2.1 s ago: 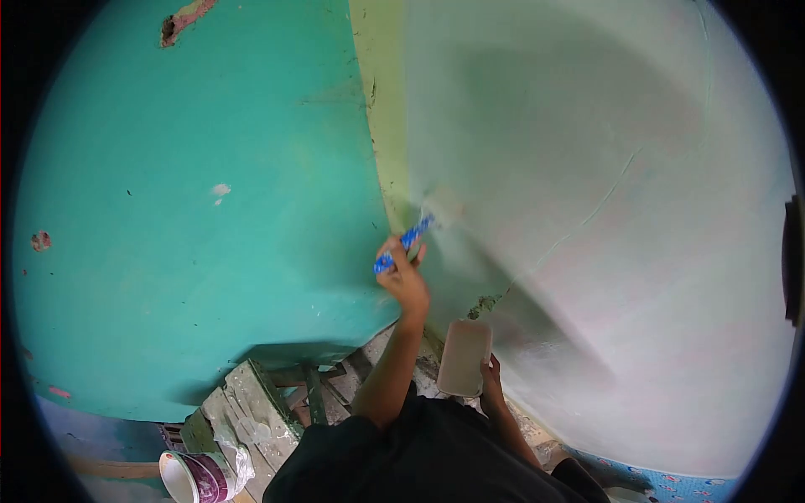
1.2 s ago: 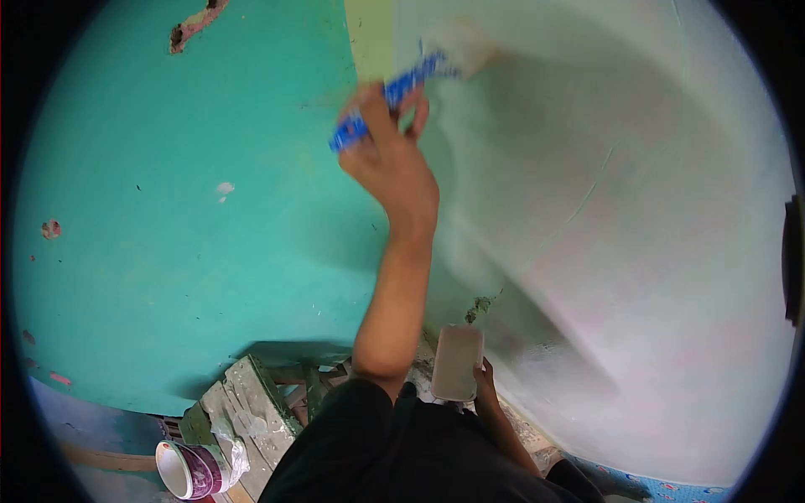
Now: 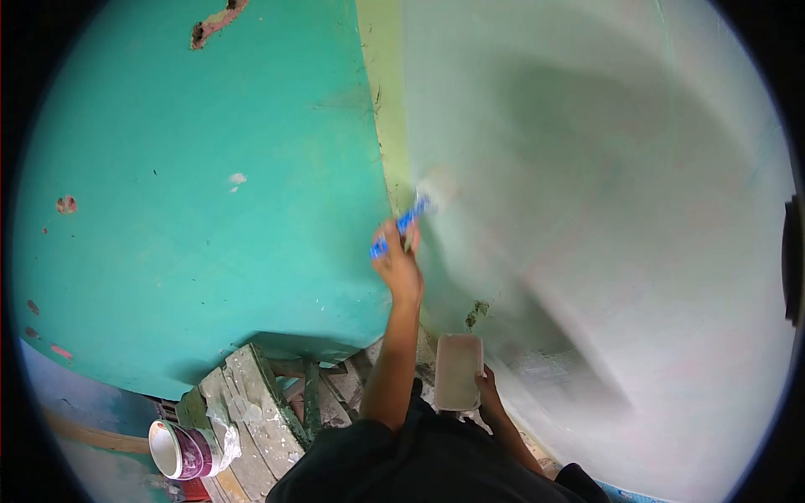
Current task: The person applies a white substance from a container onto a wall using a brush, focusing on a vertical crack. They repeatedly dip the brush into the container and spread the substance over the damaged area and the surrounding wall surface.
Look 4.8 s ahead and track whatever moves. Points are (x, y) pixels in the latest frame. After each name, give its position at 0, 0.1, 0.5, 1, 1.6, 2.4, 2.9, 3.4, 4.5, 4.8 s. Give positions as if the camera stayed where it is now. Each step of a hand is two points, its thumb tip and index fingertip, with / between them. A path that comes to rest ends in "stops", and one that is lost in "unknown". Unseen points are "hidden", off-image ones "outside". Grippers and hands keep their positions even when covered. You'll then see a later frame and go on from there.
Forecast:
blue-handled paintbrush: (415, 211) (415, 261) (409, 246) (398, 224) (358, 99) (378, 134) (355, 33) (395, 209) (392, 207) (379, 2)
pink rectangular plastic container: (459, 372) (458, 369) (457, 357) (447, 351) (438, 346) (437, 351) stops
left hand: (390, 229)/(394, 222) (398, 270)/(403, 266) (395, 243)/(400, 243) (378, 233)/(384, 230) (328, 107)/(342, 104) (355, 126)/(364, 134) (325, 41)/(337, 42) (379, 202)/(383, 209) (378, 204)/(381, 205) outside
right hand: (476, 371)/(480, 363) (477, 367)/(480, 359) (474, 357)/(479, 351) (466, 351)/(470, 346) (454, 347)/(461, 340) (453, 351)/(459, 345) (453, 357)/(460, 351) stops

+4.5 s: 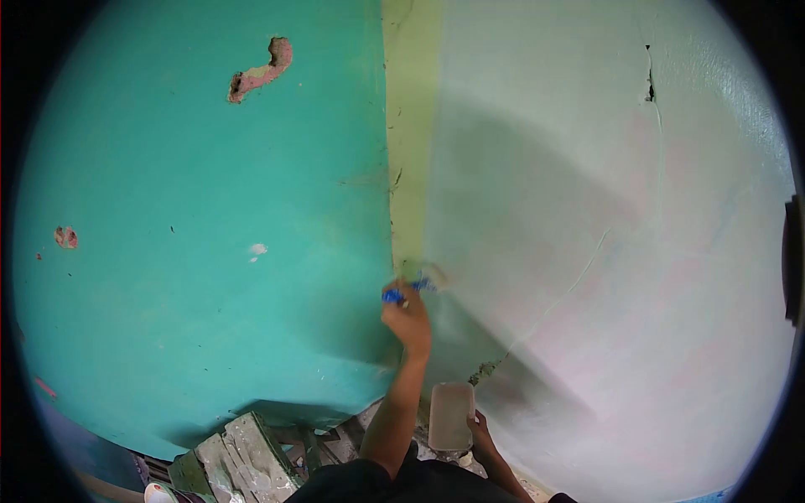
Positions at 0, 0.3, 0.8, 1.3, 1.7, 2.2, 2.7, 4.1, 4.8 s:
blue-handled paintbrush: (416, 285) (463, 114) (448, 267) (451, 290) (497, 123) (437, 340) (436, 375) (469, 312) outside
pink rectangular plastic container: (452, 417) (450, 416) (458, 418) (459, 417) (462, 419) (466, 418) (461, 406) (464, 393) (458, 368)
left hand: (404, 283)/(405, 283) (447, 102)/(442, 104) (424, 278)/(428, 273) (446, 288)/(442, 289) (477, 114)/(486, 118) (420, 346)/(421, 345) (426, 365)/(425, 362) (446, 333)/(465, 324) outside
right hand: (467, 416)/(472, 411) (467, 416)/(472, 411) (475, 418)/(479, 413) (477, 416)/(482, 410) (477, 417)/(481, 413) (484, 417)/(486, 413) (482, 403)/(479, 397) (486, 392)/(481, 389) (467, 373)/(463, 369)

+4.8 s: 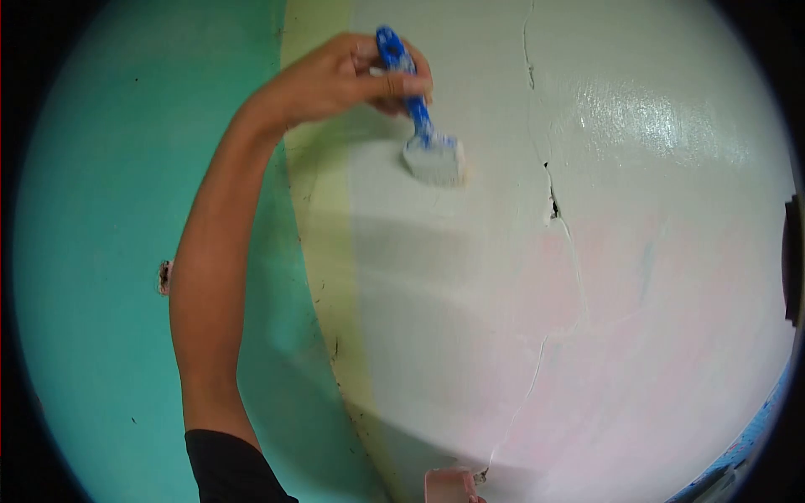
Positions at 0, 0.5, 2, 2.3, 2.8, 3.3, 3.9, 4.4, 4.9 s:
blue-handled paintbrush: (418, 111) (423, 116) (482, 389) (446, 80) (476, 403) (447, 406) (420, 408) (403, 412) (389, 415)
pink rectangular plastic container: (450, 488) (445, 497) outside outside outside outside outside stops
left hand: (420, 82)/(418, 84) (410, 138)/(428, 123) (483, 401)/(492, 387) (443, 20)/(440, 21) (469, 409)/(476, 405) (362, 26)/(362, 26) (412, 420)/(414, 409) (320, 86)/(323, 78) (379, 418)/(381, 410)
right hand: (461, 489)/(455, 486) (456, 495)/(452, 491) outside outside outside outside stops

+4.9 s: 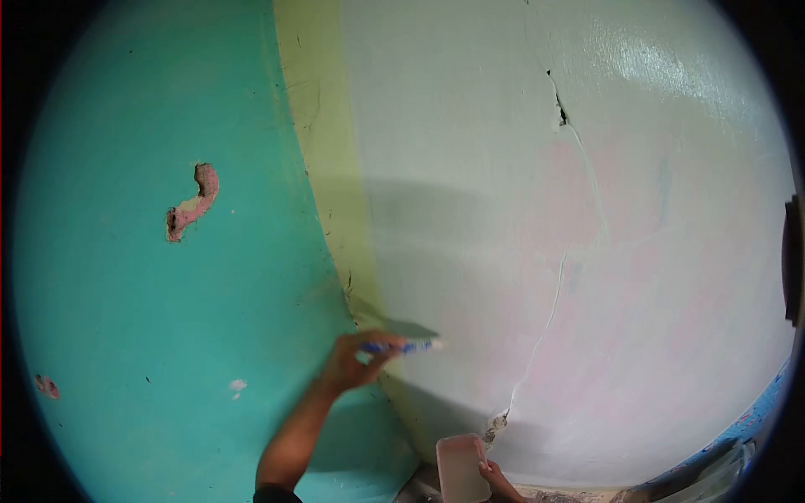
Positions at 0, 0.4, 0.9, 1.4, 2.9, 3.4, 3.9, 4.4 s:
blue-handled paintbrush: (405, 347) (320, 81) (410, 340) (421, 425) (388, 375) (338, 129) (384, 298) (358, 225)
pink rectangular plastic container: (463, 470) (457, 469) (463, 460) (448, 453) (447, 448) (451, 453) (455, 456) (445, 458)
left hand: (394, 350)/(397, 341) (304, 80)/(309, 72) (405, 367)/(409, 367) (417, 415)/(415, 413) (379, 384)/(387, 377) (311, 96)/(315, 92) (376, 333)/(383, 325) (347, 223)/(353, 214)
right hand: (477, 464)/(471, 460) (471, 465)/(465, 461) (482, 453)/(479, 451) (469, 449)/(468, 444) (471, 441)/(465, 439) (474, 446)/(467, 439) (477, 450)/(476, 445) (466, 450)/(466, 447)

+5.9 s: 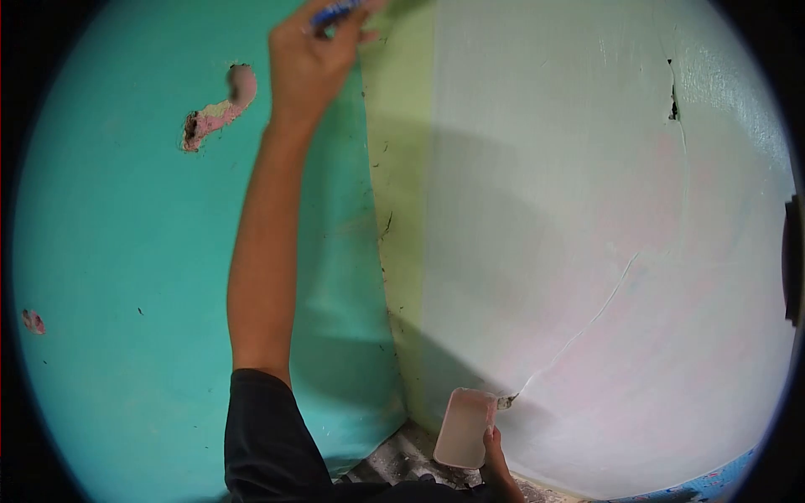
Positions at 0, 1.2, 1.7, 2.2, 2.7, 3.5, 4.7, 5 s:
blue-handled paintbrush: (347, 8) hidden (430, 291) (442, 276) outside (433, 414) (526, 425) (553, 380)
pink rectangular plastic container: (465, 429) (466, 429) (463, 430) (460, 429) (470, 431) (477, 431) (506, 437) (506, 429)
left hand: (365, 9)/outside outside (401, 326)/(418, 322) (430, 282)/(443, 271) outside (424, 417)/(423, 412) (523, 432)/(531, 421) (536, 399)/(555, 391)
right hand: (490, 428)/(484, 423) (487, 428)/(482, 424) (488, 427)/(482, 424) (485, 425)/(478, 424) (493, 432)/(489, 427) (503, 429)/(496, 422) (535, 433)/(524, 424) (532, 427)/(524, 419)

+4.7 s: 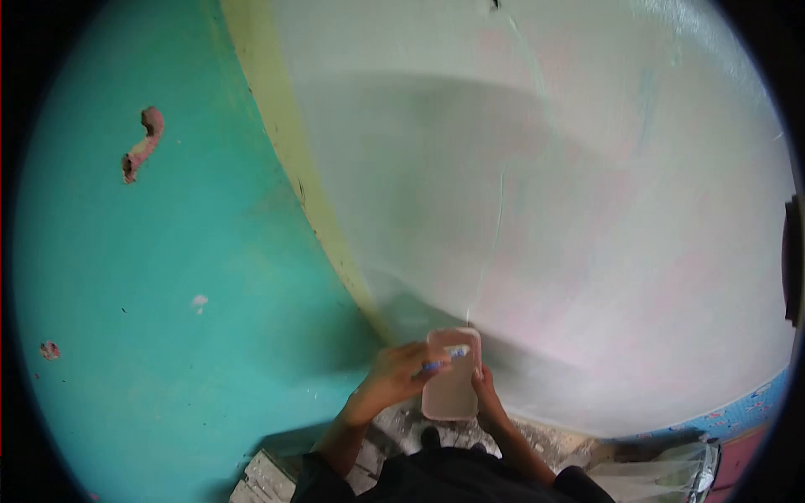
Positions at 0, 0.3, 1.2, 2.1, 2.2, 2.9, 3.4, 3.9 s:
blue-handled paintbrush: (441, 360) (419, 308) hidden (387, 107) outside (390, 180) (363, 47) hidden
left hand: (442, 367)/(444, 355) (410, 328)/(417, 318) unknown

